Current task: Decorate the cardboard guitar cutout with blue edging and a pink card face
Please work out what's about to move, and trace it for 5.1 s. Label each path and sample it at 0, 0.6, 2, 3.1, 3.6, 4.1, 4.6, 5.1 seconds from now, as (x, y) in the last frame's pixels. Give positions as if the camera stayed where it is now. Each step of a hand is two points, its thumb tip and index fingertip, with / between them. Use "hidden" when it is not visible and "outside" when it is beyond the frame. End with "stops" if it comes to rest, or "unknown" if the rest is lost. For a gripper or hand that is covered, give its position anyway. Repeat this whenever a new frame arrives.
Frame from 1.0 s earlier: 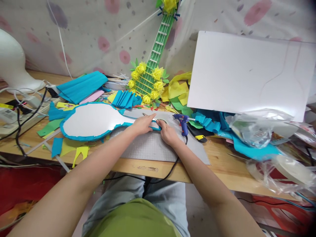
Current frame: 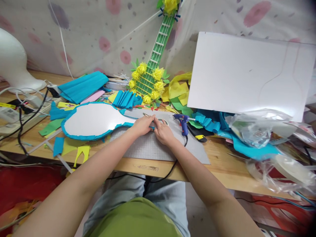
white cardboard guitar cutout with blue edging: (99, 121) (98, 121) (95, 120) (92, 124) (91, 125) (90, 125) (92, 125) (110, 135)
left hand: (152, 129)/(155, 116) (149, 131)/(151, 110) (134, 128)/(137, 116) (123, 135)/(129, 112) (120, 132)/(126, 118) (120, 131)/(125, 116) (122, 124)/(125, 110) (129, 112)/(127, 111)
right hand: (155, 129)/(153, 118) (152, 124)/(151, 112) (138, 128)/(137, 115) (135, 128)/(135, 112) (128, 132)/(126, 117) (123, 134)/(124, 111) (128, 133)/(126, 112) (145, 131)/(138, 111)

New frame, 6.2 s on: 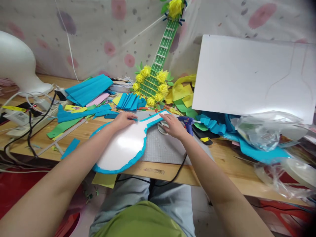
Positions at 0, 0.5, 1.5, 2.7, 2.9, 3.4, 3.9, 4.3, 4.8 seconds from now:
white-handled scissors: (162, 128) (163, 127) (149, 123) (174, 132) (174, 133) (176, 136) stops
left hand: (136, 122)/(137, 119) (136, 118)/(137, 116) (138, 117)/(139, 114) (137, 123)/(137, 112) (136, 124)/(137, 115) (136, 124)/(135, 114) (136, 124)/(137, 116) (135, 124)/(137, 120) (136, 124)/(138, 118)
right hand: (164, 126)/(158, 115) (164, 129)/(165, 126) (148, 129)/(154, 121) (172, 134)/(178, 134) (172, 133)/(178, 130) (143, 123)/(143, 113) (141, 124)/(137, 118) (141, 124)/(137, 121) (166, 124)/(161, 122)

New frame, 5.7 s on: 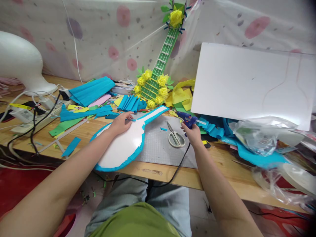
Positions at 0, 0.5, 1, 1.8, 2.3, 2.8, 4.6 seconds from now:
dark blue hot glue gun: (188, 120) (154, 118) (143, 117) (147, 117) (158, 118) (170, 119) (186, 120)
left hand: (131, 122)/(134, 113) (134, 118)/(136, 115) (133, 119)/(137, 115) (136, 118)/(137, 115) (131, 120)/(141, 115) (131, 129)/(140, 123) (132, 129)/(144, 117)
right hand: (181, 123)/(183, 124) (150, 123)/(154, 125) (140, 121)/(144, 122) (144, 123)/(147, 121) (154, 122)/(158, 126) (165, 120)/(165, 126) (182, 120)/(181, 123)

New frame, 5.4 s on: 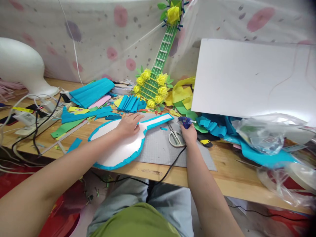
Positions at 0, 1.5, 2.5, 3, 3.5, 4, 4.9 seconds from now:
white cardboard guitar cutout with blue edging: (123, 140) (113, 112) stops
white-handled scissors: (174, 135) (175, 133) (173, 141) (173, 139) (172, 135) (170, 135) (168, 127)
left hand: (139, 125)/(144, 117) (158, 135)/(157, 133) (144, 123)/(145, 124) (142, 134)/(152, 124) (139, 131)/(150, 119) (137, 130)/(149, 119) (143, 139)/(155, 130)
right hand: (181, 125)/(187, 124) (172, 137)/(177, 134) (176, 146)/(177, 140) (174, 143)/(175, 138) (173, 139)/(175, 134) (171, 139)/(174, 134) (168, 129)/(172, 127)

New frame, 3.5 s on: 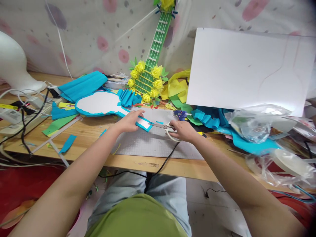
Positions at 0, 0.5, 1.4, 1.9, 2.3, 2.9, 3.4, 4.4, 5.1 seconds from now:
white cardboard guitar cutout with blue edging: (105, 107) (104, 106) (105, 107) (105, 107) (105, 107) (105, 107) (105, 107) (107, 120) (109, 121)
white-handled scissors: (167, 128) (166, 128) (163, 120) stops
left hand: (135, 126)/(145, 113) (133, 125)/(144, 113) (139, 134)/(150, 124) (144, 136)/(152, 131) (145, 136)/(154, 130) (144, 134)/(147, 123) (143, 131)/(144, 119) (158, 105)/(155, 105) (134, 105)/(133, 106)
right hand: (168, 133)/(170, 128) (166, 132)/(170, 128) (164, 123)/(168, 121) (164, 123)/(165, 122) (164, 124)/(165, 122) (166, 122)/(166, 121) (170, 123)/(169, 123) (167, 120)/(166, 122) (166, 121)/(166, 123)

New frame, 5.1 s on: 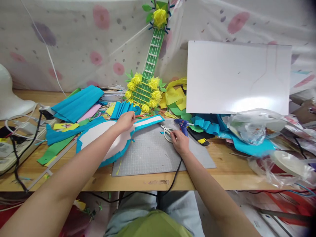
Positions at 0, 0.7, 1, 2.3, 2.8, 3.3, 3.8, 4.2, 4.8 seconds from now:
white cardboard guitar cutout with blue edging: (111, 138) (115, 139) (134, 151) (131, 139) (144, 144) (142, 144) (141, 139) (138, 133) (139, 134)
white-handled scissors: (167, 132) (168, 131) (174, 133) stops
left hand: (136, 120)/(135, 121) (146, 124)/(142, 116) (153, 120)/(145, 112) (132, 109)/(122, 114) (129, 132)/(130, 115) (119, 142)/(130, 129) (119, 138)/(126, 128) (120, 137)/(125, 125) (155, 119)/(152, 123)
right hand: (170, 133)/(170, 134) (169, 133)/(168, 135) (157, 130)/(157, 131) (154, 127)/(152, 128) (153, 120)/(150, 122) (149, 120)/(147, 119) (146, 128)/(146, 119) (145, 129)/(145, 121) (173, 127)/(171, 129)

